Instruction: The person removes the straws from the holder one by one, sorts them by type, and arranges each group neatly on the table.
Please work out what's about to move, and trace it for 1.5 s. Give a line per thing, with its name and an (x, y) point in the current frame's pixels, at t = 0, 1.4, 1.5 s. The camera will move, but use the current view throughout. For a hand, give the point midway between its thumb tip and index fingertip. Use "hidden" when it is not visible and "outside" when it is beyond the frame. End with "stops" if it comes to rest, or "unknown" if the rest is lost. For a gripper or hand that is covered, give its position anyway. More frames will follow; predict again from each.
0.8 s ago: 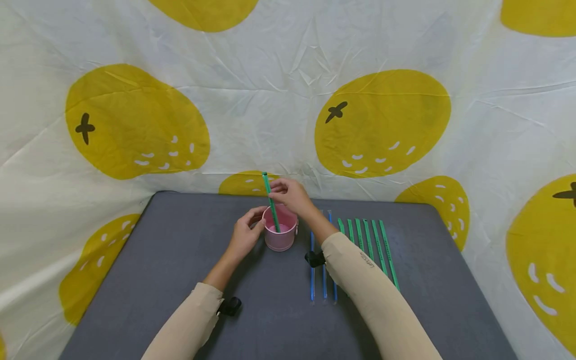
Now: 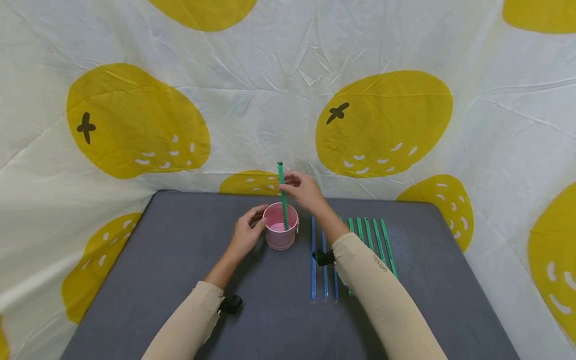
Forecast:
green wrapped straw: (284, 196) (360, 188) (366, 194)
right hand: (285, 183) (368, 165) (374, 170)

